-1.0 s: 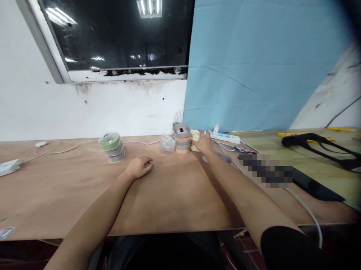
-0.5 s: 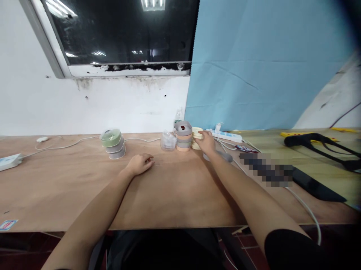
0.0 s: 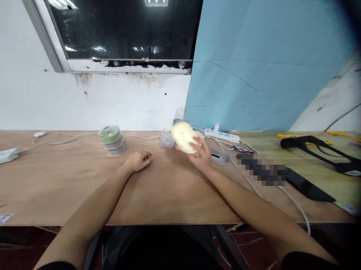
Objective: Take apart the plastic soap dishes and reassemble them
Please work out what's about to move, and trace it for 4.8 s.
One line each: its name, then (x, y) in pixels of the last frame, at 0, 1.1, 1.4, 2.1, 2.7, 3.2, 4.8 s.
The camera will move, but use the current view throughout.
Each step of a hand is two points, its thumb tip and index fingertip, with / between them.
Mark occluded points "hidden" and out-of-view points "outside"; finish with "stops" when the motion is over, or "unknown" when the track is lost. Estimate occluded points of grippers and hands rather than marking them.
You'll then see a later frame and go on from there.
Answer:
cream soap dish base: (184, 138) (165, 177) (168, 170) (167, 176) (168, 176) (162, 172) (166, 178)
cream soap dish tray: (186, 140) (175, 156) stops
gray slotted soap dish insert: (218, 157) (218, 157) (218, 157) (218, 157) (226, 158) (184, 148) (165, 169)
left hand: (152, 160)/(152, 156) (154, 162)/(155, 161) (154, 158)/(156, 158) (161, 170)/(163, 157) (164, 176)/(166, 161) (158, 168)/(160, 156) (159, 181)/(163, 158)
right hand: (188, 152)/(189, 145) (171, 165)/(176, 172) (175, 160)/(184, 170) (194, 149)/(198, 152) (201, 153)/(204, 155) (194, 143)/(195, 147) (172, 169)/(181, 172)

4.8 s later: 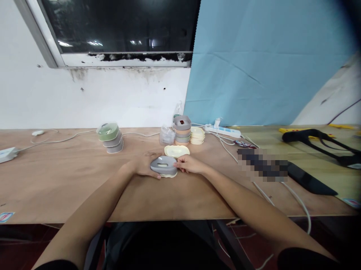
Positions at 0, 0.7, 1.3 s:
right hand: (172, 165)/(181, 167) (174, 143)/(177, 144) (167, 132)/(168, 130)

